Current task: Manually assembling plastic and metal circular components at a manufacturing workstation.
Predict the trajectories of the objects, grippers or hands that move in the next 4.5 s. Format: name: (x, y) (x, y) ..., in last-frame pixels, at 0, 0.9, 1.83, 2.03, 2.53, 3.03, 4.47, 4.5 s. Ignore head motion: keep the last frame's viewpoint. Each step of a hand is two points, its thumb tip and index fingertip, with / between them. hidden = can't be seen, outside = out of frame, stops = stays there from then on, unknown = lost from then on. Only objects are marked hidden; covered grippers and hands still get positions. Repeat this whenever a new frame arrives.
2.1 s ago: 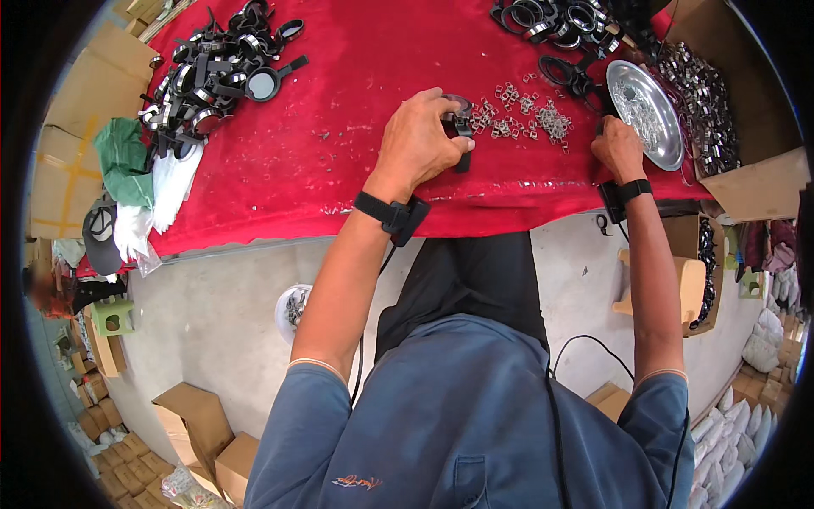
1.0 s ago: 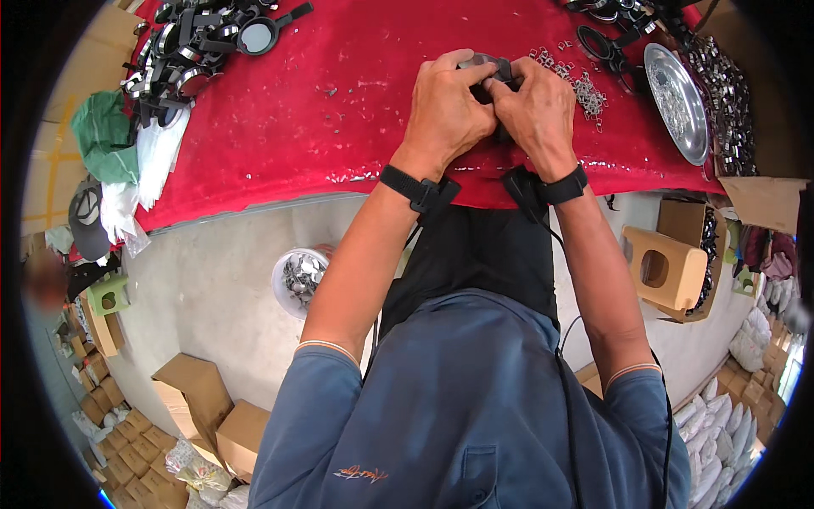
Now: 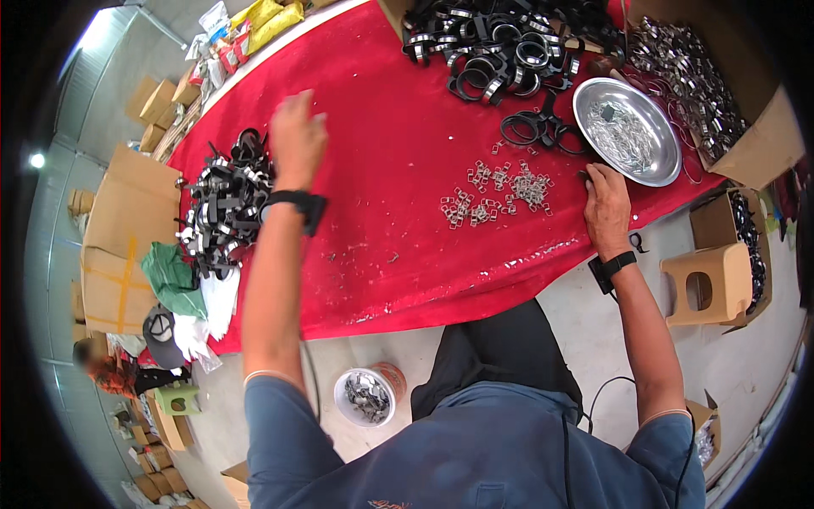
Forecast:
black-handled ring with metal band: hidden (400, 152) (414, 218) stops
left hand: (319, 116)/(309, 94) (377, 153)/(384, 144) (344, 364)/(342, 354) (354, 405)/(347, 404) (370, 385)/(348, 387) (367, 393)/(354, 377) (371, 387)/(361, 375) (371, 386)/(360, 375)
right hand: (591, 182)/(590, 166) (585, 181)/(585, 169) (449, 200)/(461, 178) (349, 291)/(337, 261) (351, 306)/(299, 287) unknown

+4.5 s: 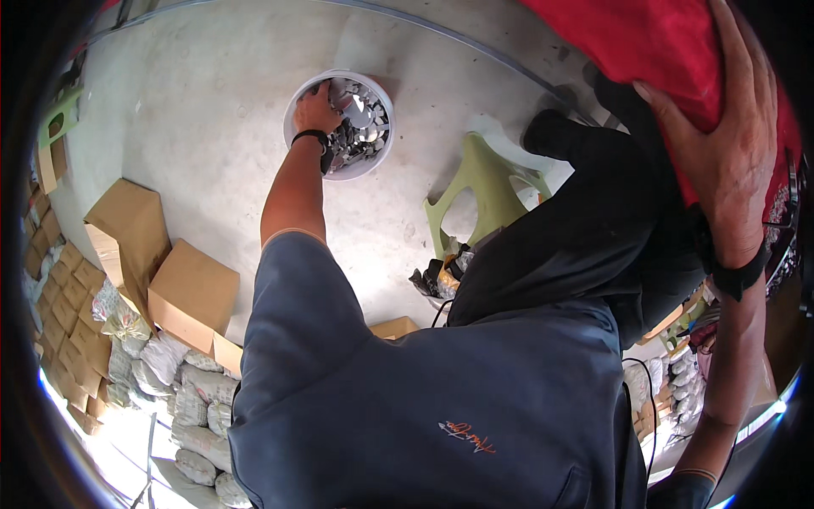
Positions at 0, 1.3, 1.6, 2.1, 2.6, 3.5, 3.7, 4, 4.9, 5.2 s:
black-handled ring with metal band: (791, 204) (791, 204) (791, 204) (791, 204) (791, 204) (788, 174) (794, 182) (794, 180) hidden hidden
handful of round metal lids: hidden (326, 113) (313, 114) (288, 118) (241, 179) hidden hidden hidden hidden hidden
round metal lid with tab: hidden hidden hidden hidden hidden hidden hidden (701, 19) (772, 176) (785, 205)
left hand: (337, 106)/(330, 82) (323, 113)/(315, 96) (312, 121)/(302, 103) (296, 131)/(280, 124) (249, 180)/(232, 147) unknown

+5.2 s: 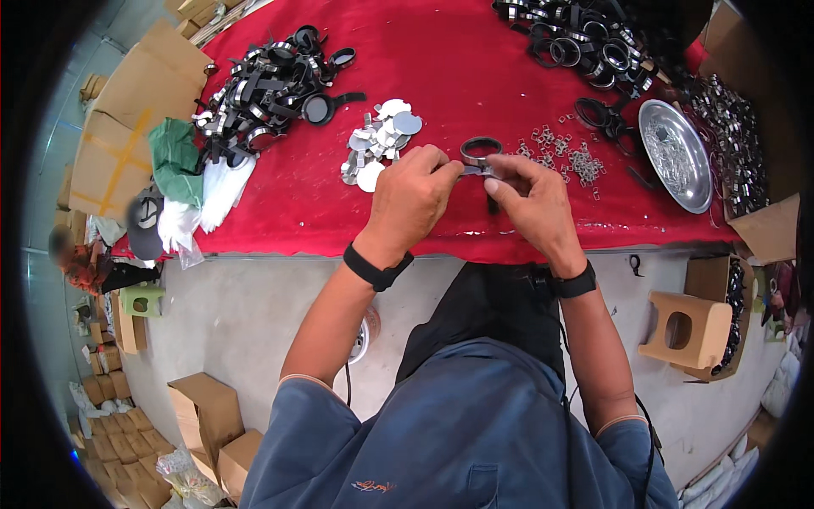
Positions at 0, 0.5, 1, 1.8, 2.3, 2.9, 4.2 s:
round metal lid with tab: (471, 169) (486, 182) (476, 146) (488, 149) (488, 150) (485, 152) (482, 146)
left hand: (454, 179)/(456, 170) (487, 168)/(485, 169) (480, 163)/(466, 136) (489, 168)/(478, 142) (485, 168)/(478, 144) (477, 167)/(472, 150) (488, 189)/(476, 143)
right hand: (488, 180)/(486, 163) (520, 178)/(516, 163) (497, 148)/(501, 142) (503, 160)/(504, 154) (499, 164)/(501, 162) (495, 164)/(502, 167) (594, 198)/(600, 197)

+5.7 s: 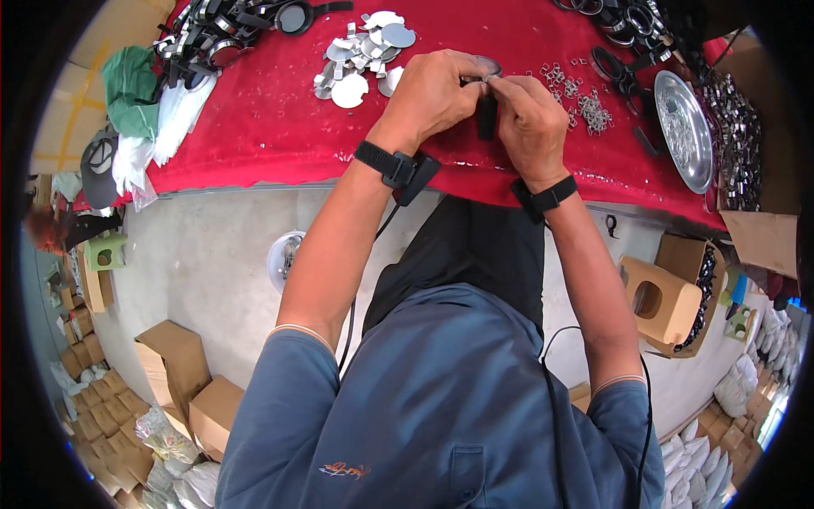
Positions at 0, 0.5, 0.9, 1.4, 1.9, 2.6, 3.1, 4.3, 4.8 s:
thin metal pin: hidden hidden hidden hidden hidden hidden (589, 150) (584, 160) (503, 90)
left hand: (481, 87)/(486, 66) (477, 87)/(480, 71) stops
right hand: (500, 90)/(494, 82) (497, 86)/(494, 76) (573, 117)/(574, 104) (679, 144)/(680, 140) (669, 144)/(670, 141) (680, 131)/(683, 131) (598, 157)/(602, 151) (588, 161)/(592, 159) (514, 93)/(503, 84)

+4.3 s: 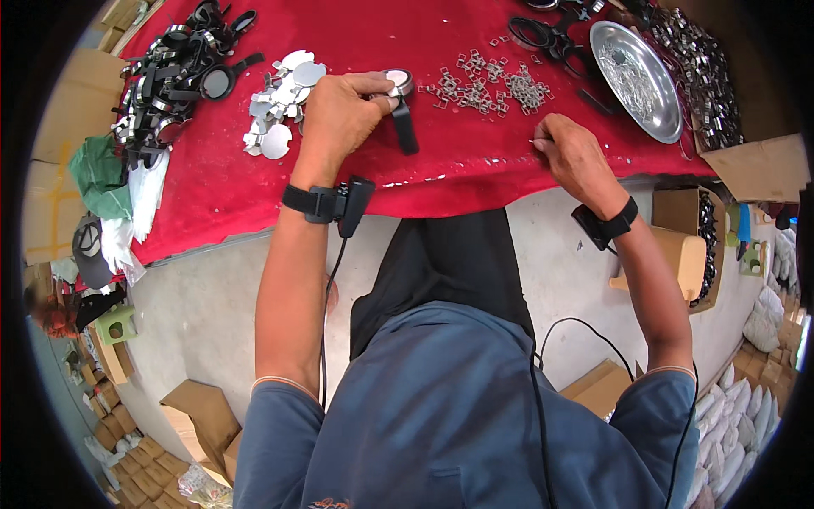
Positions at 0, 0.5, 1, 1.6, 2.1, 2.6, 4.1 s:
thin metal pin: (533, 141) (423, 95) (410, 94) (403, 93) (396, 95) (403, 93) hidden
right hand: (537, 141)/(541, 138) (435, 95)/(423, 88) (417, 94)/(411, 86) (411, 90)/(405, 83) (403, 93)/(398, 85) (421, 112)/(411, 95) (415, 97)/(412, 105)

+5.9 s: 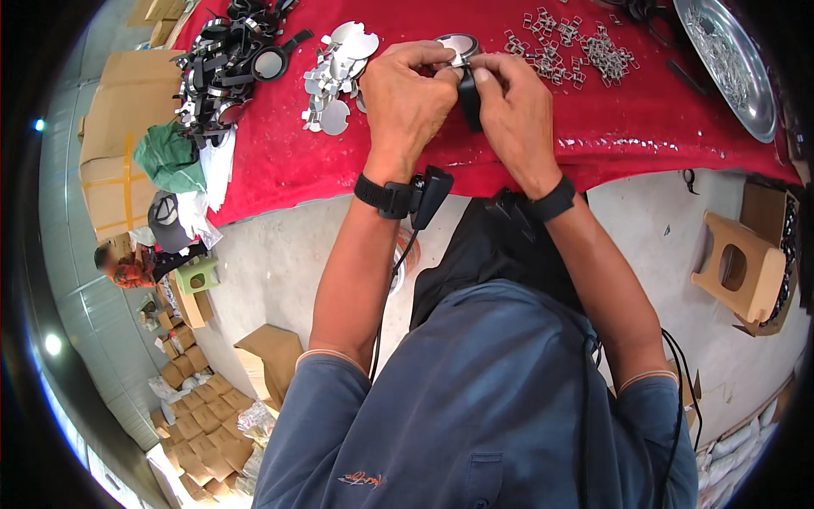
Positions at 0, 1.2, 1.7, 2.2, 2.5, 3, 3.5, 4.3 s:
black-handled ring with metal band: (460, 61) (465, 57) (461, 60) (472, 64) (474, 62) (461, 63) (462, 65) (474, 73)
small flat black bar tool: (687, 78) (687, 78) (677, 73) (558, 47) (484, 54) (465, 61) (469, 77) (599, 89)
round metal lid with tab: (457, 47) (459, 43) (454, 46) (460, 52) (463, 52) (456, 54) (456, 55) (489, 50)
left hand: (449, 69)/(447, 50) (475, 93)/(463, 49) (482, 118)/(461, 47) (505, 120)/(473, 52) (508, 114)/(474, 51) (492, 97)/(473, 54) (490, 95)/(468, 54) (479, 179)/(456, 42)
right hand: (479, 70)/(476, 69) (492, 87)/(480, 57) (691, 99)/(688, 66) (565, 62)/(572, 46) (507, 65)/(507, 45) (481, 74)/(487, 53) (477, 75)/(487, 66) (601, 87)/(603, 73)

